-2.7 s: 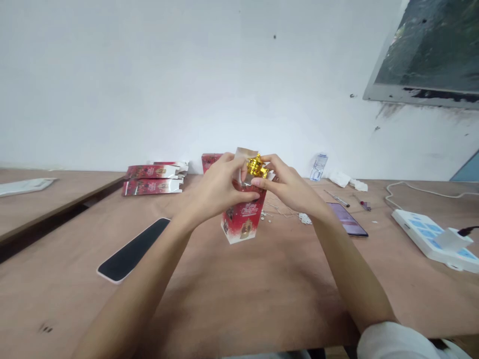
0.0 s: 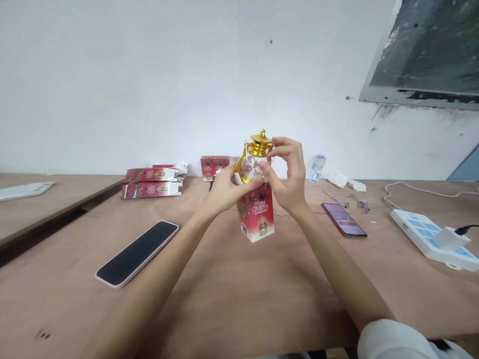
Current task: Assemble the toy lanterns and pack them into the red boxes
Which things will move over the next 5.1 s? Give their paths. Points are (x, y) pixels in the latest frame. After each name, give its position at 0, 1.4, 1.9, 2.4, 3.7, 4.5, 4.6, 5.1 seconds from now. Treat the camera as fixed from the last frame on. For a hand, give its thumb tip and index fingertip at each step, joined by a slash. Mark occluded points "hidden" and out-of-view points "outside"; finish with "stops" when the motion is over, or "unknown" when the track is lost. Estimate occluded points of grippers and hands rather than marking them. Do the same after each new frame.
gold toy lantern: (256, 160) (264, 167) (268, 164) (270, 158) (263, 169) (259, 188) (257, 185) hidden
red Christmas box: (256, 209) (257, 217) (255, 197) (248, 193) (252, 198) (259, 206) (257, 203) (255, 207)
left hand: (262, 180)/(255, 172) (268, 191)/(259, 176) (268, 192)/(247, 143) (264, 183)/(249, 156) (260, 196)/(252, 154) (269, 200)/(258, 157) (267, 197)/(257, 154) (267, 194)/(278, 179)
right hand: (261, 162)/(263, 148) (262, 186)/(268, 133) (259, 174)/(274, 139) (262, 165)/(286, 139) (257, 184)/(260, 153) (268, 171)/(257, 178) (275, 165)/(260, 166) (264, 177)/(258, 157)

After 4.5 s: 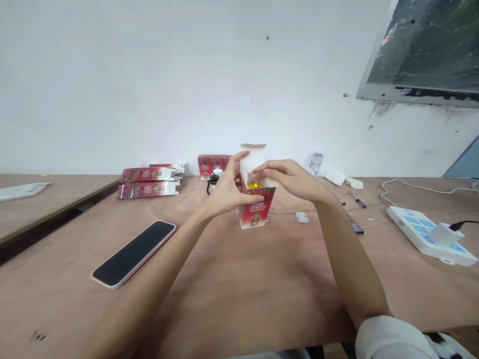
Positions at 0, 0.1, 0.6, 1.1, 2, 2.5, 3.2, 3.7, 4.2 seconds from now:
red Christmas box: (255, 204) (253, 202) (251, 206) (244, 197) (242, 179) (268, 173) (259, 169) (264, 168) (264, 168)
left hand: (265, 199)/(254, 155) (263, 196)/(253, 152) (263, 193)/(273, 178) (253, 185)/(233, 159) (241, 169)/(241, 161) (241, 226)/(242, 216) (244, 229)/(243, 218) (250, 253)/(250, 230) (250, 254)/(252, 232)
right hand: (264, 170)/(253, 176) (271, 163)/(256, 165) (259, 176)/(253, 156) (257, 168)/(245, 162) (234, 192)/(244, 164) (262, 178)/(273, 170) (250, 174)/(266, 165) (304, 211)/(308, 195) (297, 220)/(292, 216)

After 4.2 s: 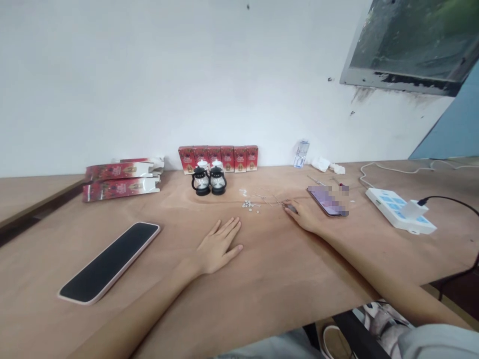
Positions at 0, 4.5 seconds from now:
right hand: (286, 208)/(282, 205) (257, 208)/(255, 208)

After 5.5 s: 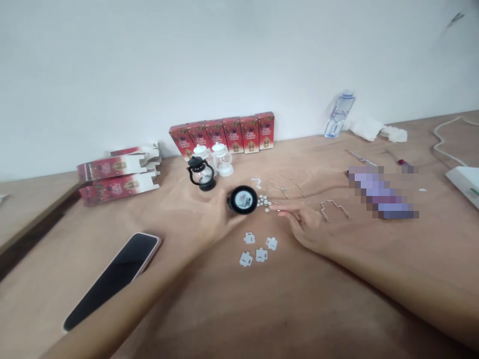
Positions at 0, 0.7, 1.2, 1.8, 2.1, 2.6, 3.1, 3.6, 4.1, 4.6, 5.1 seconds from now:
black toy lantern: (242, 200) (242, 202) (242, 204) (243, 202) (242, 202) (239, 201) (241, 202) (242, 203) (242, 202) (241, 201) (231, 196)
silver button battery: (278, 210) (241, 204) (242, 205) (242, 203) (241, 205) (239, 203) (241, 205) (242, 206) (242, 205) (239, 202) (231, 198)
left hand: (247, 208)/(238, 190) (246, 203)/(241, 191) (244, 204)/(242, 193) (242, 204)/(241, 192) (240, 204)/(240, 192) (242, 202)/(238, 191) (241, 203)/(239, 192) (238, 204)/(239, 193) (239, 204)/(239, 193) (238, 201)/(237, 192) (235, 197)/(228, 187)
right hand: (280, 211)/(274, 212) (244, 206)/(242, 208) (246, 206)/(244, 207) (248, 207)/(241, 206) (248, 207)/(238, 210) (246, 206)/(242, 205) (245, 205)/(244, 209) (244, 207)/(244, 209) (245, 208)/(246, 215) (248, 206)/(239, 207) (261, 208)/(252, 206)

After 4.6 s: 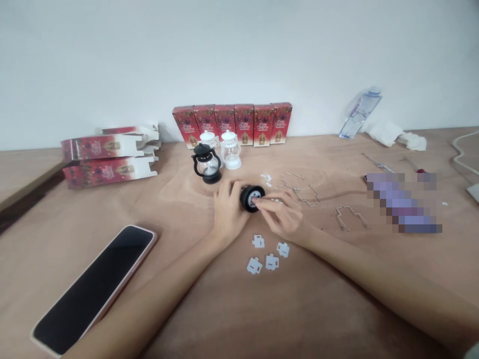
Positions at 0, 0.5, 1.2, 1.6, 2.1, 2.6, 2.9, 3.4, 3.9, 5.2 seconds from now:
black toy lantern: (251, 197) (242, 191) (253, 199) (256, 204) (240, 191) (239, 191) (241, 192) (255, 203) (257, 205) (243, 194)
silver button battery: (254, 199) (242, 194) hidden hidden hidden hidden hidden hidden hidden hidden
silver button battery: hidden (268, 203) (264, 208) (260, 207) (240, 194) hidden hidden hidden hidden hidden
silver button battery: hidden hidden hidden hidden hidden hidden (269, 196) (260, 204) (260, 207) (244, 197)
left hand: (250, 198)/(249, 187) (247, 193)/(240, 181) (255, 201)/(253, 187) (258, 203)/(259, 191) (248, 193)/(239, 182) (248, 193)/(239, 181) (250, 193)/(240, 182) (258, 203)/(256, 191) (260, 203)/(258, 191) (243, 195)/(241, 183)
right hand: (263, 205)/(256, 205) (274, 207)/(265, 205) (270, 212)/(270, 214) (266, 210)/(261, 212) (274, 203)/(266, 199) (276, 206)/(266, 208) (267, 202)/(262, 207) (267, 209)/(266, 215) (268, 209)/(266, 215) (253, 238)/(246, 233)

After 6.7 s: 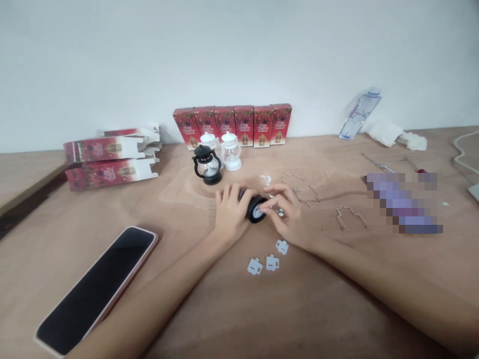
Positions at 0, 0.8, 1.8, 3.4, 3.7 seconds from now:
black toy lantern: (254, 207) (254, 210) (248, 200) (267, 207) (265, 207)
white battery cover: (258, 211) (258, 214) (250, 201) (276, 209) (272, 208)
left hand: (256, 202)/(255, 195) (257, 204)/(255, 198) (253, 201)/(245, 188) (266, 220)/(278, 206) (267, 217)/(272, 207)
right hand: (265, 206)/(262, 210) (264, 208)/(263, 212) (291, 182)/(285, 177) (276, 190)/(272, 192) (279, 188)/(272, 186)

